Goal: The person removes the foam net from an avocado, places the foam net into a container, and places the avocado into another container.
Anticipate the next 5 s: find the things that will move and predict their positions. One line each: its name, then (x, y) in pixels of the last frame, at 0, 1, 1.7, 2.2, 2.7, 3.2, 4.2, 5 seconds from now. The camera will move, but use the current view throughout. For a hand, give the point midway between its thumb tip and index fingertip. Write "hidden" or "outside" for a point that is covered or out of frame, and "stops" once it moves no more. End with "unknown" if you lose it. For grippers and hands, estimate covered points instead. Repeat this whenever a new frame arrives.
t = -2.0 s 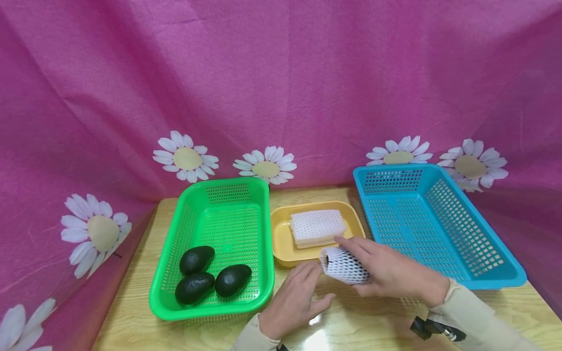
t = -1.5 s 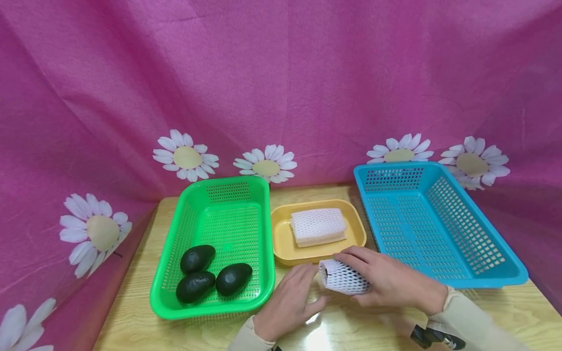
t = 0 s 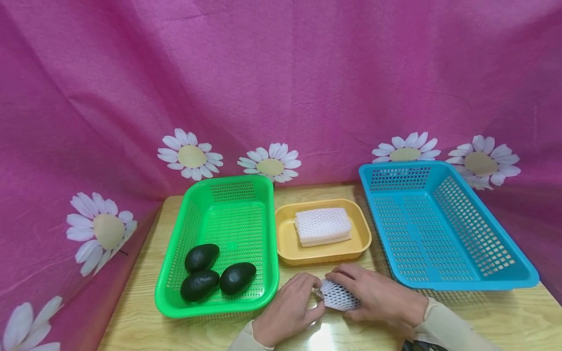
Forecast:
dark avocado: (338, 294) (338, 294) (335, 296) (331, 297) (330, 299) (328, 299) stops
left hand: (323, 290) (321, 284) (325, 284) (335, 288) stops
right hand: (336, 289) (337, 291) (342, 289) (342, 287) (341, 287) (345, 284) (345, 287) (349, 277)

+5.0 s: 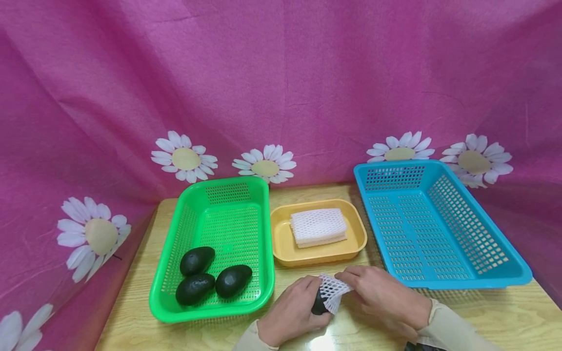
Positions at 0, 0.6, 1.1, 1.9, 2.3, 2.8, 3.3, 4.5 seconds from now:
white foam net sleeve: (334, 291) (337, 286) (338, 283) (338, 266) (335, 252) (326, 231) (319, 221) (314, 225)
right hand: (345, 277) (349, 269) (349, 266) (350, 253) (347, 241) (338, 227) (331, 213) (323, 219)

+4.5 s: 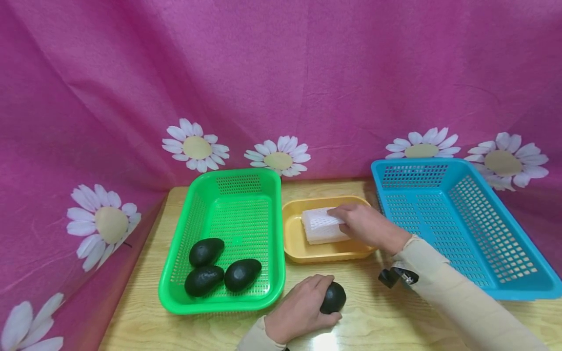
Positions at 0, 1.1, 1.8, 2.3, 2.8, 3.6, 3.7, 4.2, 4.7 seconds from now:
white foam net sleeve: (327, 222) (327, 230) (326, 233) (327, 234) (327, 234) (334, 235) stops
right hand: (335, 217) (330, 231) (336, 236) (345, 239) (346, 241) (350, 249) (350, 249) (354, 254) (353, 262)

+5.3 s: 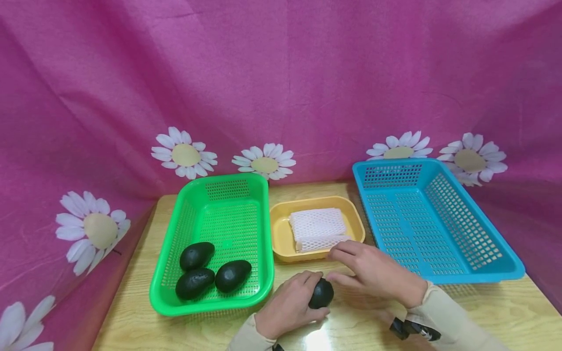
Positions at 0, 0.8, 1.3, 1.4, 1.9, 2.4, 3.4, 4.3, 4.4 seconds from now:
dark avocado: (320, 292) (319, 285) (309, 278) (306, 277) (303, 274) (295, 268) (267, 251) (253, 248) (252, 248)
left hand: (328, 286) (329, 278) (319, 270) (317, 268) (312, 266) (305, 261) (278, 244) (266, 239) (264, 239)
right hand: (328, 264) (321, 263) (316, 262) (315, 262) (308, 260) (305, 257) (295, 251) (281, 246) (281, 247)

